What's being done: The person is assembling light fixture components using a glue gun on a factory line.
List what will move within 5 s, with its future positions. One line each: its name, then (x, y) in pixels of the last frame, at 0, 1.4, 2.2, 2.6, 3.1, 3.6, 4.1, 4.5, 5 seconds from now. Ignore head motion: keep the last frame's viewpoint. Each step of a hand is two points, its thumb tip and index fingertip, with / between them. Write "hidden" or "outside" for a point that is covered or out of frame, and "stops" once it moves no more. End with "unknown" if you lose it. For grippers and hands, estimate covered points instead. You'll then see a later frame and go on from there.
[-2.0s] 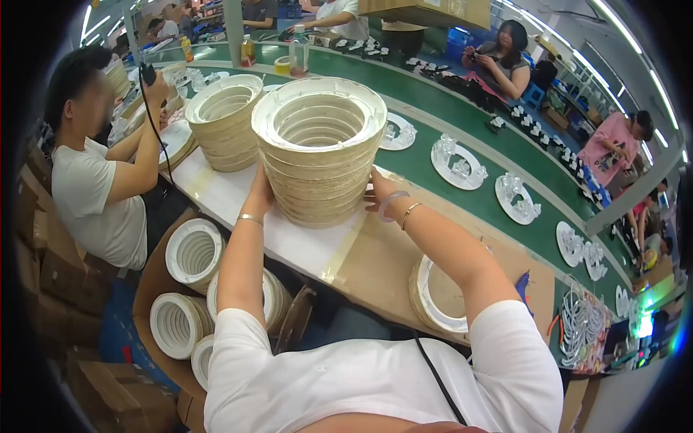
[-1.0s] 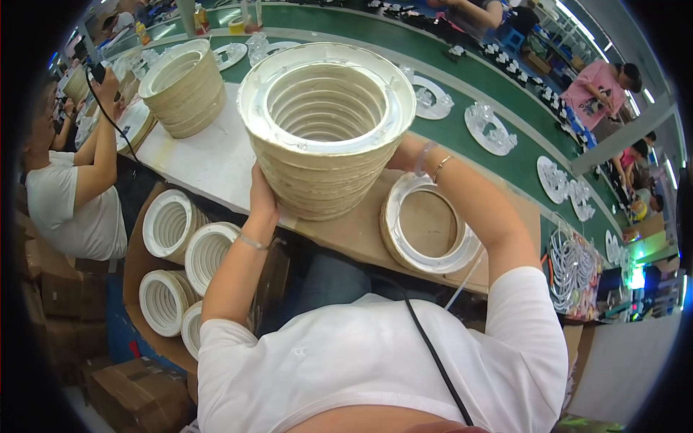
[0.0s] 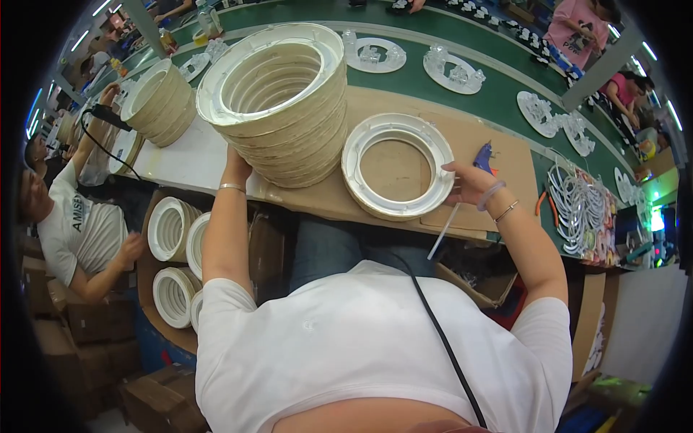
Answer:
tall stack of rope-wrapped white lamp rings: (277, 103) (342, 92) (354, 94) (353, 96) (358, 95) (391, 97) (415, 94) stops
short stack of rope-wrapped white lamp rings: (397, 167) (447, 157) (451, 186) (450, 194) (461, 192) stops
left hand: (240, 124)/(251, 118) (297, 151)/(304, 141) (316, 164)/(323, 159) (220, 171)/(237, 164) (283, 135)/(301, 145) (327, 115)/(343, 121) (356, 107)/(372, 118) (313, 60)/(327, 78) (283, 31)/(297, 37)
right hand: (444, 168)/(439, 173) (478, 157)/(468, 164) (487, 183)/(473, 187) (492, 196)/(484, 195) (450, 92)/(453, 86) (436, 120)/(427, 124) (511, 145)/(504, 154) (499, 132)/(494, 134) (506, 60)/(505, 57)

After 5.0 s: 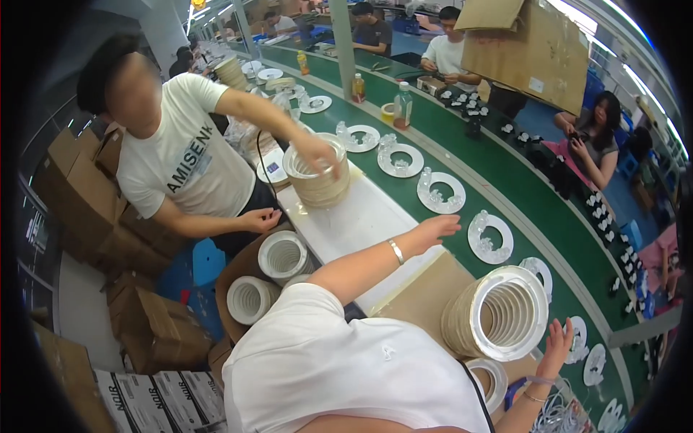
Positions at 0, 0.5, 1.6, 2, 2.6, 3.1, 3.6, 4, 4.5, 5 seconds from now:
tall stack of rope-wrapped white lamp rings: (496, 315) (496, 315) (484, 299) (482, 290) (481, 287) (479, 282) (486, 290) (493, 290) (449, 241) (410, 207)
short stack of rope-wrapped white lamp rings: (482, 385) (482, 385) (468, 380) (468, 377) (470, 380) (472, 385) (472, 392) stops
left hand: (453, 218)/(459, 219) (438, 296)/(435, 295) (436, 286)/(441, 281) (437, 282)/(442, 276) (438, 283)/(440, 276) (439, 282)/(444, 277) (445, 290)/(452, 289) (449, 292)/(464, 293) (403, 243)/(421, 249) (345, 206)/(364, 211)
right hand: (560, 328)/(567, 318) (525, 361)/(540, 352) (472, 403)/(478, 397) (472, 399)/(478, 391) (473, 400)/(479, 392) (480, 403)/(482, 395) (528, 332)/(516, 328) (509, 308)/(495, 310) (473, 267)/(459, 272) (424, 239)/(413, 243)

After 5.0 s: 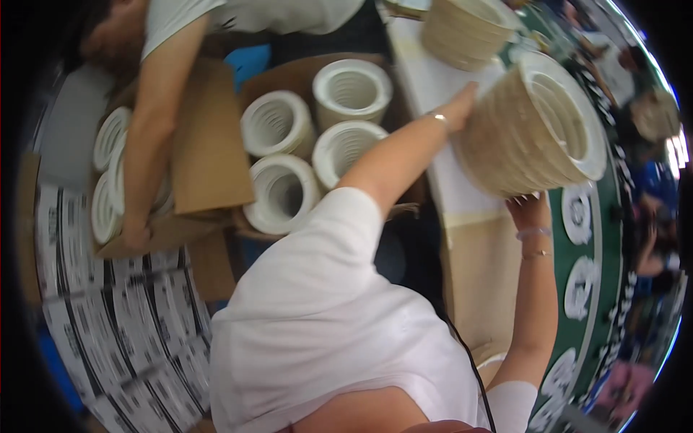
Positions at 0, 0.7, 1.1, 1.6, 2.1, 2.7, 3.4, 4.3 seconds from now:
tall stack of rope-wrapped white lamp rings: (527, 128) (559, 150) stops
short stack of rope-wrapped white lamp rings: (491, 366) (491, 366) (491, 366) (491, 366) (491, 366) (484, 378) (499, 370) (506, 322)
left hand: (461, 81)/(476, 99) (304, 202)/(307, 181) (292, 269)/(296, 261) (286, 279)/(285, 278) (233, 403)/(237, 408) outside outside (370, 281)/(369, 282)
right hand: (530, 173)/(514, 169) (558, 179)/(550, 177) (570, 250)/(569, 234) (578, 328)/(589, 309) (490, 424)/(502, 420) (473, 399)/(462, 390) (477, 393)/(476, 387) (481, 352)/(483, 343)

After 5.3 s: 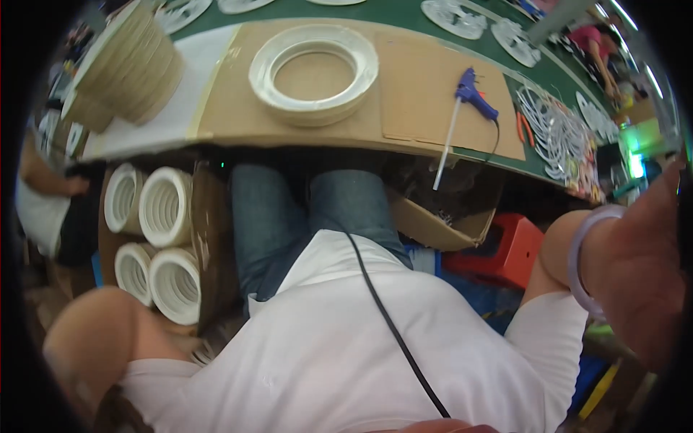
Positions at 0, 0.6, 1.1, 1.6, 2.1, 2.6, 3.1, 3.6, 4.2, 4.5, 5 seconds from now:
short stack of rope-wrapped white lamp rings: (314, 75) (314, 75) (314, 75) (326, 94) (333, 92) (330, 90) stops
blue hot glue gun: (471, 94) (471, 94) (471, 94) (482, 89) (421, 33) (336, 23) (343, 26) (328, 32) (337, 31) (323, 37) (371, 41)

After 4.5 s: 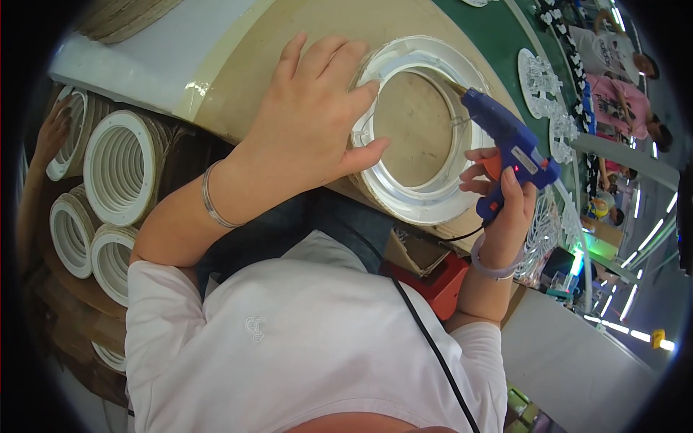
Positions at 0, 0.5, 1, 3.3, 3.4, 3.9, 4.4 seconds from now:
short stack of rope-wrapped white lamp rings: (420, 130) (418, 130) (420, 134) (425, 139) (426, 139) (428, 141) (426, 150)
blue hot glue gun: (509, 141) (526, 171) (521, 161) (519, 167) (518, 167) (528, 173) (519, 235)
left hand: (368, 138)/(373, 86) (366, 139)/(374, 86) (374, 142)/(375, 90) (373, 143)/(385, 92) (374, 143)/(386, 91) (374, 144)/(386, 92) (377, 195)/(403, 166)
right hand: (510, 167)/(494, 143) (520, 187)/(507, 175) (516, 176)/(507, 167) (513, 182)/(501, 187) (513, 182)/(501, 186) (525, 190)/(512, 183) (513, 251)/(509, 235)

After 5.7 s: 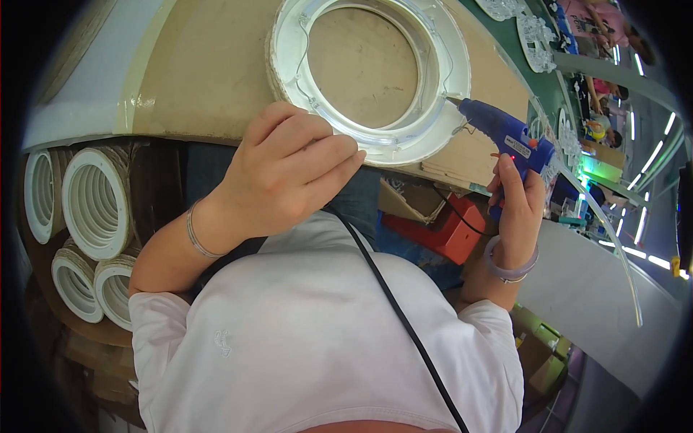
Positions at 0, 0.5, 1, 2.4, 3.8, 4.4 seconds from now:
blue hot glue gun: (511, 136) (509, 138) (473, 162) (479, 163) (488, 201) (551, 210)
right hand: (506, 160)/(500, 155) (501, 161)/(496, 160) (479, 201)/(466, 161) (489, 188)/(479, 164) (492, 223)/(488, 210) (550, 238)/(532, 211)

